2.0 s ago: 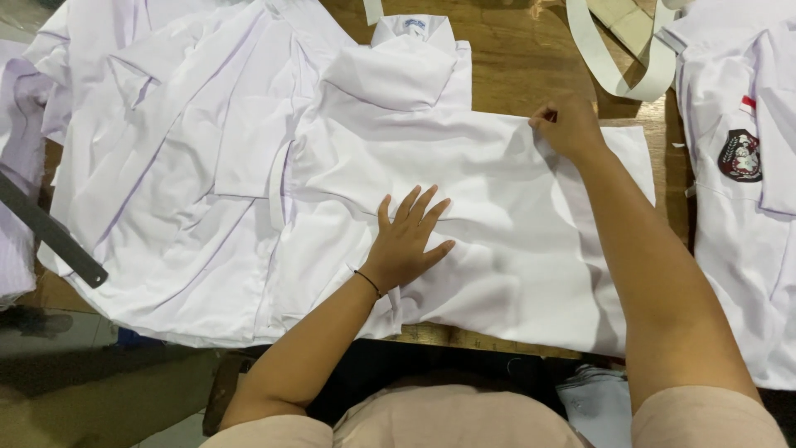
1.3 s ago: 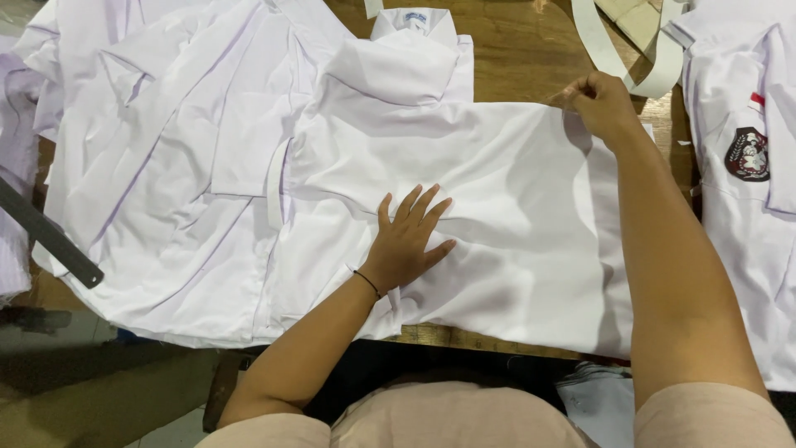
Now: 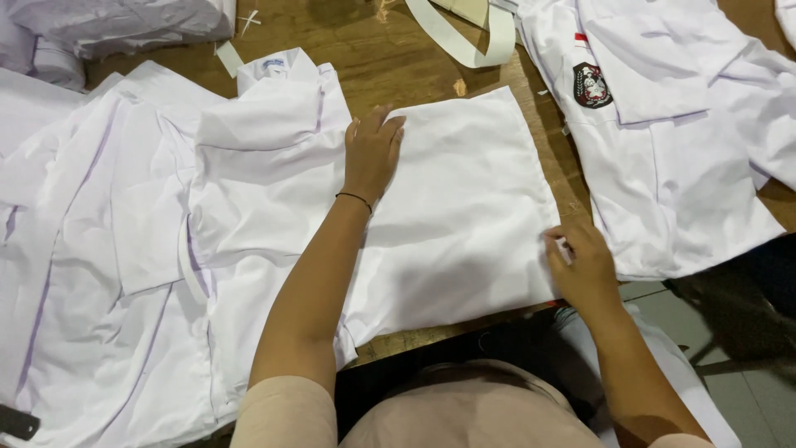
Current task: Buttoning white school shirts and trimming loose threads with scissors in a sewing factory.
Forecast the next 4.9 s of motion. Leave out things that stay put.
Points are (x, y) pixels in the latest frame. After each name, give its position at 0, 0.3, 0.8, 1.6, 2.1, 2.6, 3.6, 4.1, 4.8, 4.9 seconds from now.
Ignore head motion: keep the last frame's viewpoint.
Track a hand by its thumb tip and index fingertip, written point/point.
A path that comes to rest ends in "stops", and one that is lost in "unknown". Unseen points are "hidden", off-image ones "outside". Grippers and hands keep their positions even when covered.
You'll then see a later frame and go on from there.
white short-sleeved school shirt: (371, 220) (371, 222) (369, 250) (369, 258) stops
red-handled scissors: hidden hidden (574, 255) (574, 255) (579, 262) (557, 258) (476, 278) (466, 286) (457, 285) (457, 285)
left hand: (402, 129)/(404, 124) (396, 134)/(399, 134) (402, 217)/(405, 215) (508, 331)/(513, 323) (583, 285)/(574, 268) (553, 269)/(532, 267) (418, 252)/(402, 247) (399, 227)/(397, 233) (397, 232)/(397, 239) (396, 232)/(396, 239)
right hand: (545, 239)/(543, 233) (452, 160)/(447, 144) (462, 197)/(457, 193) (575, 275)/(570, 268) (576, 282)/(579, 278) (557, 286)/(575, 272) (497, 277)/(473, 298) (493, 276)/(468, 308) (490, 272)/(459, 313) (490, 273)/(459, 314)

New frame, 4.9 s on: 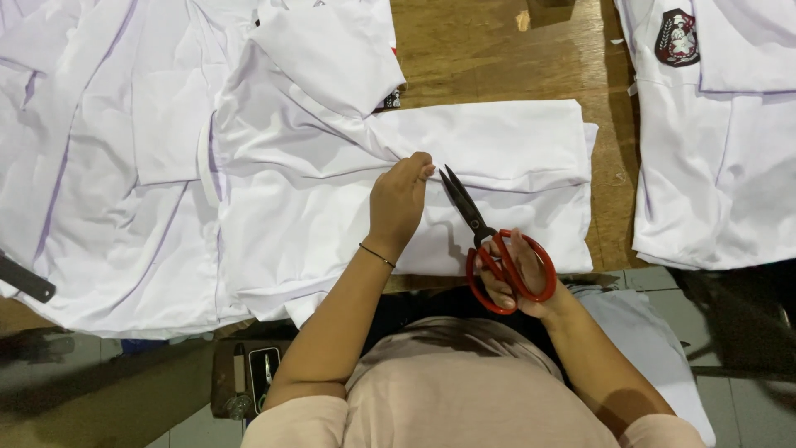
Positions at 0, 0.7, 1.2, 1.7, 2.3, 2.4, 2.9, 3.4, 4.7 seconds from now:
red-handled scissors: (483, 233) (483, 237) (484, 237) (486, 233) (546, 144) (532, 112) (485, 73) (476, 77) (473, 79)
left hand: (430, 164)/(428, 173) (422, 167)/(435, 166) (427, 169)/(437, 170) (427, 169)/(433, 175) (455, 239)/(439, 244) (453, 242)/(439, 243) (449, 185)/(449, 174) (455, 161)/(452, 173) (370, 153)/(376, 128)
right hand: (521, 226)/(477, 263) (521, 231)/(473, 267) (525, 232)/(471, 267) (524, 231)/(474, 261) (540, 176)/(558, 152) (535, 140)/(552, 111) (501, 88)/(504, 66) (495, 94)/(491, 66) (487, 78)/(485, 80)

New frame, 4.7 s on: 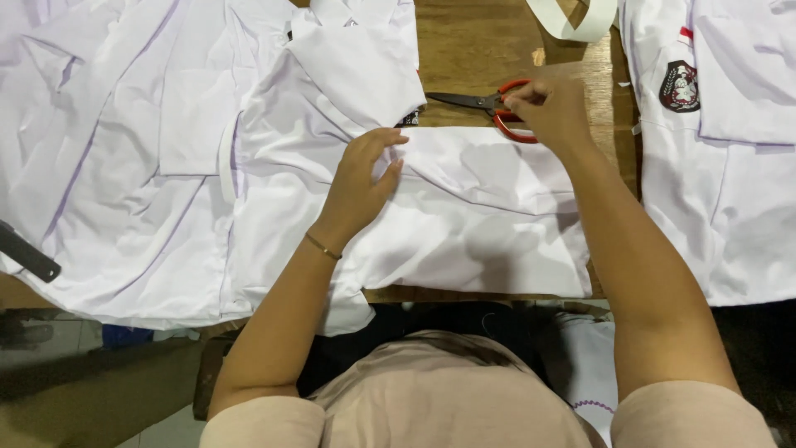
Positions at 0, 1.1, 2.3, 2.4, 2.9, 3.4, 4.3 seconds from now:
white short-sleeved school shirt: (400, 209) (394, 214) (413, 229) (416, 227) (435, 182) (409, 183) (398, 200)
left hand: (396, 163)/(403, 140) (244, 313)/(242, 281) (294, 100)/(263, 66) (310, 88)/(279, 80) (275, 33)/(266, 40) (359, 242)/(363, 215) (271, 328)/(249, 318)
right hand: (508, 104)/(505, 106) (432, 257)/(432, 242) (563, 211)/(560, 201) (580, 190)/(580, 183) (590, 84)/(601, 99) (465, 258)/(467, 234) (546, 310)/(525, 304)

